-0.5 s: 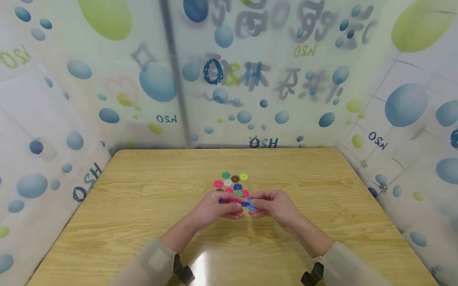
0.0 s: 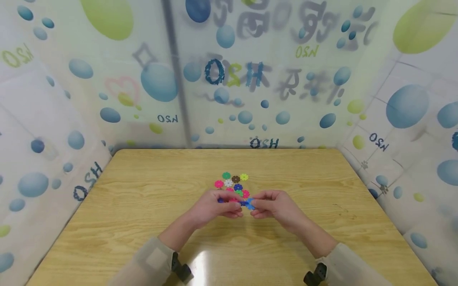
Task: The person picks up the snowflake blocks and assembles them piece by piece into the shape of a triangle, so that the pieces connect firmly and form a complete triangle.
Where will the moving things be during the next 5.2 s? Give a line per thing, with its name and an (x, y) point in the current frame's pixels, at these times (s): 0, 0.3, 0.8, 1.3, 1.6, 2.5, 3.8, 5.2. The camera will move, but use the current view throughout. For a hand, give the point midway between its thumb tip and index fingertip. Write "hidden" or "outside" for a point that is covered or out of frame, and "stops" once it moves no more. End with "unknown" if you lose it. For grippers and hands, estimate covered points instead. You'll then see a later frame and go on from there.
blue and pink snowflake block assembly: (233, 201) (233, 201) (236, 204) (236, 204) (236, 203) (233, 196) (230, 192) (221, 190)
light blue snowflake block: (250, 204) (251, 204) (254, 206) (253, 208) (253, 208) (248, 207) (234, 211) (225, 205)
left hand: (239, 203) (239, 204) (234, 197) (228, 187) (226, 184) (219, 186) (229, 193) (218, 193)
right hand: (248, 202) (247, 202) (248, 202) (246, 202) (247, 203) (244, 204) (232, 206) (237, 190)

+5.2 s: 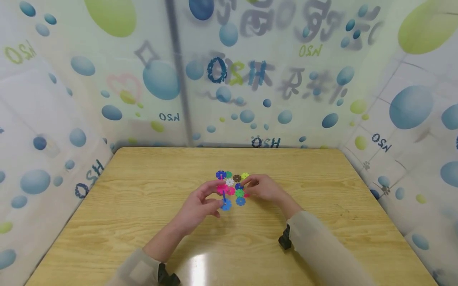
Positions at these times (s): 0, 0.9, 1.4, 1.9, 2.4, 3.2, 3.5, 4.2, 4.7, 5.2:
blue and pink snowflake block assembly: (223, 189) (225, 190) (229, 191) stops
light blue snowflake block: (226, 204) (228, 205) (231, 208) stops
green snowflake block: (240, 193) (241, 193) (246, 199) (247, 207) (245, 208) stops
left hand: (220, 192) (222, 193) (227, 194) (229, 195) (230, 196) (226, 193) (227, 196) (227, 199) (226, 204) (226, 206)
right hand: (239, 189) (238, 192) (244, 197) (246, 206) (244, 207) (243, 206) (243, 206) (242, 206) (242, 207) (240, 209)

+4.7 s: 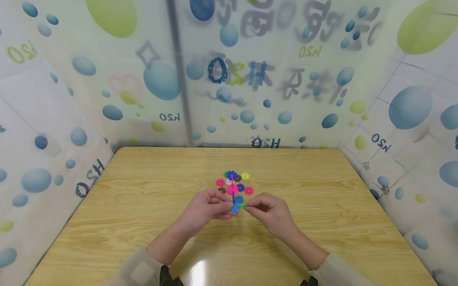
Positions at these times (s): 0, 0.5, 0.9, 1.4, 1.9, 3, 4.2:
light blue snowflake block: (235, 208) (234, 209) (235, 209) (233, 206) (226, 203) stops
green snowflake block: (242, 206) (241, 207) (241, 206) (241, 203) (234, 201) stops
pink snowflake block: (249, 191) (249, 191) (249, 191) (249, 191) (249, 191) (252, 194) (250, 202)
right hand: (242, 207) (240, 208) (241, 207) (239, 204) (251, 196) (249, 194) (248, 200)

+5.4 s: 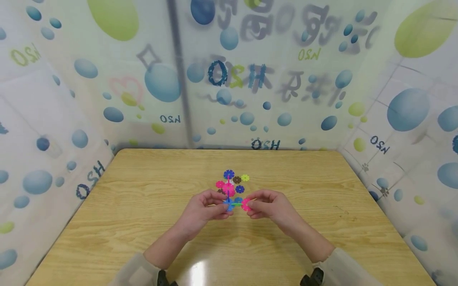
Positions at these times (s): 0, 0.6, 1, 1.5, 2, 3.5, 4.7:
yellow snowflake block: (245, 178) (245, 178) (245, 178) (245, 178) (245, 178) (245, 176) (254, 192)
right hand: (244, 202) (242, 203) (242, 203) (241, 204) (240, 202) (241, 176) (250, 191)

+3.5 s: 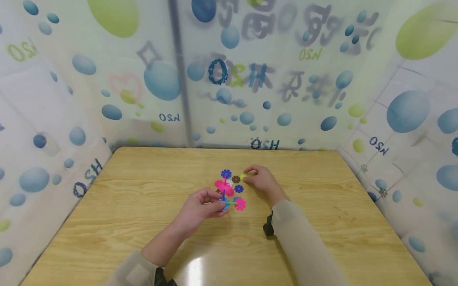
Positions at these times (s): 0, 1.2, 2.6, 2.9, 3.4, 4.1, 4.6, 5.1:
yellow snowflake block: (244, 176) (253, 192) (251, 200) (251, 199) (249, 202) (249, 204) (246, 200) (243, 197)
left hand: (219, 202) (219, 200) (221, 199) (220, 199) (221, 199) (220, 198) (216, 197) (212, 196)
right hand: (241, 176) (249, 190) (249, 202) (248, 201) (245, 203) (244, 205) (246, 201) (243, 193)

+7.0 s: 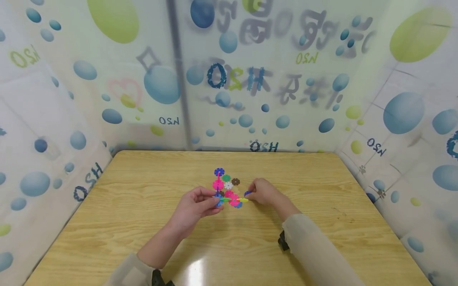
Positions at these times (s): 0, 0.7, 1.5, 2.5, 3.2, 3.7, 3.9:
dark blue snowflake block: (248, 193) (261, 200) (258, 201) (256, 201) stops
right hand: (245, 194) (258, 200) (256, 200) (254, 198) stops

